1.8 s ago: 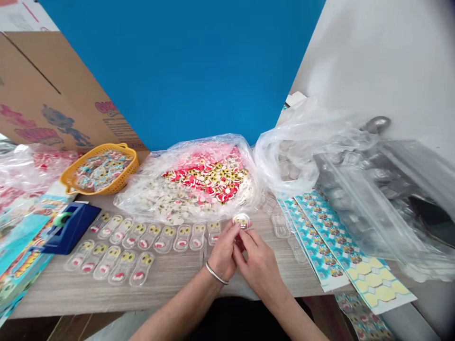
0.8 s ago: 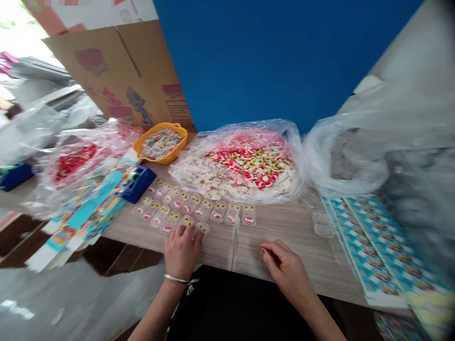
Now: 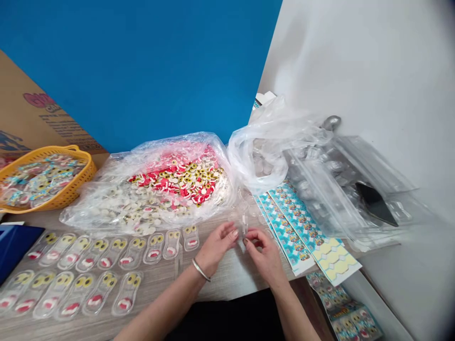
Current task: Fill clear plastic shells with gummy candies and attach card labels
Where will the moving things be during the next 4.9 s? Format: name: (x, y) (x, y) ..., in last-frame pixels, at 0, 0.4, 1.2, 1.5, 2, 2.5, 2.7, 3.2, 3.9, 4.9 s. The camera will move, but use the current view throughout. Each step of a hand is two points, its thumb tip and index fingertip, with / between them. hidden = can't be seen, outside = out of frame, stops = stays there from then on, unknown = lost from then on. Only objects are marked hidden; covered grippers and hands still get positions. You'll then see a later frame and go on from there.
clear plastic candy shell: (243, 233) (229, 228) (185, 207) (184, 206) (186, 208) (184, 205) (184, 205) (183, 204) (202, 204) (223, 211)
left hand: (238, 233)/(237, 226) (229, 223)/(229, 217) (179, 199)/(185, 196) (178, 197)/(183, 194) unknown
right hand: (247, 240)/(245, 239) (233, 244)/(226, 243) (202, 183)/(200, 183) (197, 184)/(195, 184) (193, 202)/(187, 200) (197, 192)/(192, 190) (196, 186)/(191, 186) (195, 188)/(192, 190) (202, 213)/(201, 214) (260, 166)/(261, 165)

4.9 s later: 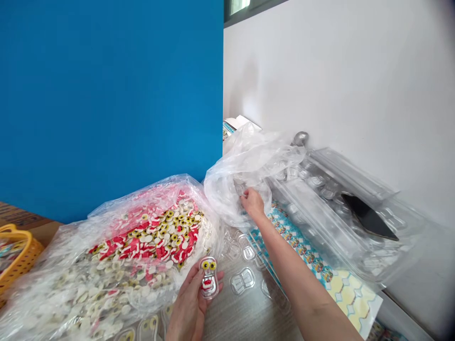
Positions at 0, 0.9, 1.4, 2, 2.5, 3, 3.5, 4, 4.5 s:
clear plastic candy shell: (208, 278) (209, 281) (215, 283) (188, 330) outside outside outside stops
clear plastic candy shell: hidden hidden hidden hidden hidden hidden (225, 333) outside outside
clear plastic lid: (242, 192) (238, 188) (217, 282) (188, 330) outside outside outside stops
left hand: (207, 269)/(207, 261) (208, 269)/(209, 261) (213, 282)/(214, 270) outside/(183, 330) outside outside (210, 339)/(210, 310) outside outside
right hand: (244, 196)/(245, 194) (243, 194)/(242, 191) (222, 296)/(221, 284) outside outside outside (236, 301)/(232, 301) outside (229, 336)/(223, 327)

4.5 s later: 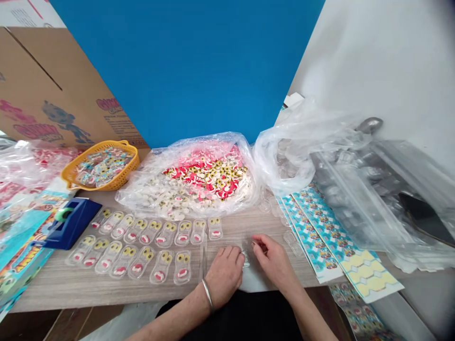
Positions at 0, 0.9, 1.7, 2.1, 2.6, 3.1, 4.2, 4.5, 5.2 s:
clear plastic candy shell: (244, 257) hidden hidden (213, 197) (209, 194) (205, 194) (207, 194) (213, 190) (244, 196)
left hand: (240, 269)/(244, 261) (257, 259)/(257, 253) unknown
right hand: (256, 243)/(250, 239) (224, 183)/(222, 182) (218, 190)/(213, 189) (217, 191)/(213, 188) (224, 181)/(221, 181) (226, 185)/(222, 186) (224, 187)/(223, 189) (223, 194)/(221, 195) (247, 213)/(240, 210)

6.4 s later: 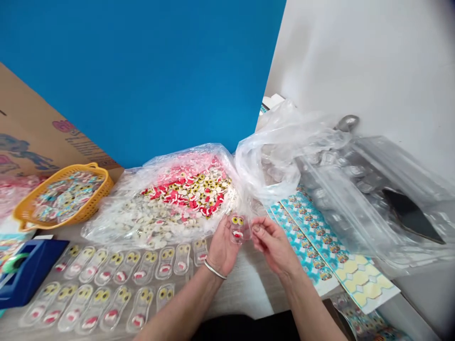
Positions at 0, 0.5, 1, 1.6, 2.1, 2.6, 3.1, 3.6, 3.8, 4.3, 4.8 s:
clear plastic candy shell: (237, 228) (234, 245) (230, 254) (212, 246) stops
clear plastic candy shell: hidden hidden hidden hidden (254, 216) (197, 228) (194, 225) (196, 224) (199, 223) (201, 224) (196, 224)
left hand: (229, 215)/(239, 214) (239, 245)/(238, 232) (234, 254)/(235, 241) (220, 272)/(221, 259) (238, 255)/(238, 243) (198, 220)/(198, 216) (191, 216)/(192, 213) (190, 212)/(198, 210) (194, 212)/(203, 211) (196, 214)/(201, 212) (190, 212)/(196, 210)
right hand: (255, 225)/(254, 223) (244, 251)/(244, 246) (233, 261)/(233, 261) (223, 249)/(222, 246) (253, 227)/(252, 223) (219, 213)/(215, 214) (214, 198)/(211, 199) (207, 206)/(203, 206) (201, 216)/(194, 218) (206, 211)/(203, 214) (211, 199)/(211, 200)

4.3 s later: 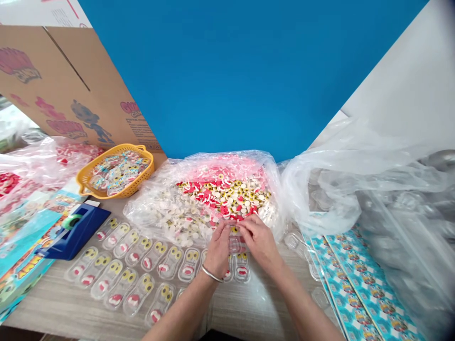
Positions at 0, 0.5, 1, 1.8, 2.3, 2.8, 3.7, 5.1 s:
clear plastic candy shell: (235, 237) (230, 235) (231, 233) (254, 242) (259, 242) (257, 241) (281, 260) (278, 267)
clear plastic lid: hidden hidden hidden hidden hidden hidden (296, 252) (278, 267)
left hand: (232, 224)/(235, 222) (226, 220)/(229, 218) (229, 221)/(231, 217) (256, 231)/(256, 228) (262, 229)/(260, 226) (257, 227)/(260, 225) (298, 258)/(285, 235) (277, 239)/(283, 240)
right hand: (242, 223)/(237, 225) (244, 209)/(242, 209) (241, 222)/(239, 222) (258, 263)/(249, 256) (280, 261)/(272, 247) (325, 203)/(320, 202) (300, 252)/(297, 261) (289, 282)/(283, 272)

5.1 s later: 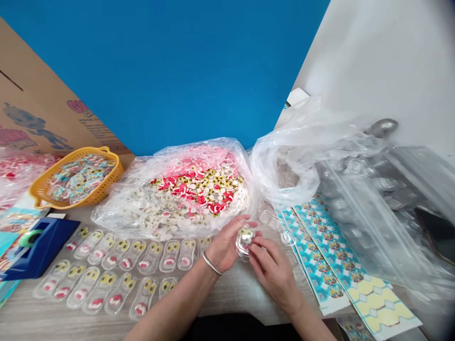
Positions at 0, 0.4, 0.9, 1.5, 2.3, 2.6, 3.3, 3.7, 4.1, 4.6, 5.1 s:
clear plastic candy shell: (245, 241) (242, 245) (238, 250) (236, 245) stops
clear plastic candy shell: hidden hidden (266, 219) (267, 216) (191, 222) (189, 221) (195, 216) (202, 219) (204, 221) (197, 218) (196, 216)
clear plastic lid: (245, 241) (242, 244) (238, 249) (237, 244) stops
left hand: (243, 217)/(251, 218) (251, 236)/(249, 219) (207, 236)/(205, 225) (215, 243)/(216, 236) (191, 213)/(194, 211) (191, 212)/(195, 212) (187, 206)/(199, 204) (199, 207)/(211, 205) (204, 212)/(211, 209) (191, 210)/(195, 206) (188, 206)/(195, 204)
right hand: (256, 252)/(248, 244) (254, 258)/(254, 251) (244, 251)/(246, 248) (268, 234)/(268, 227) (215, 195)/(209, 194) (211, 191)/(207, 191) (209, 197)/(208, 197) (209, 213)/(206, 214) (210, 213)/(206, 213) (204, 204)/(201, 202) (209, 198)/(207, 198)

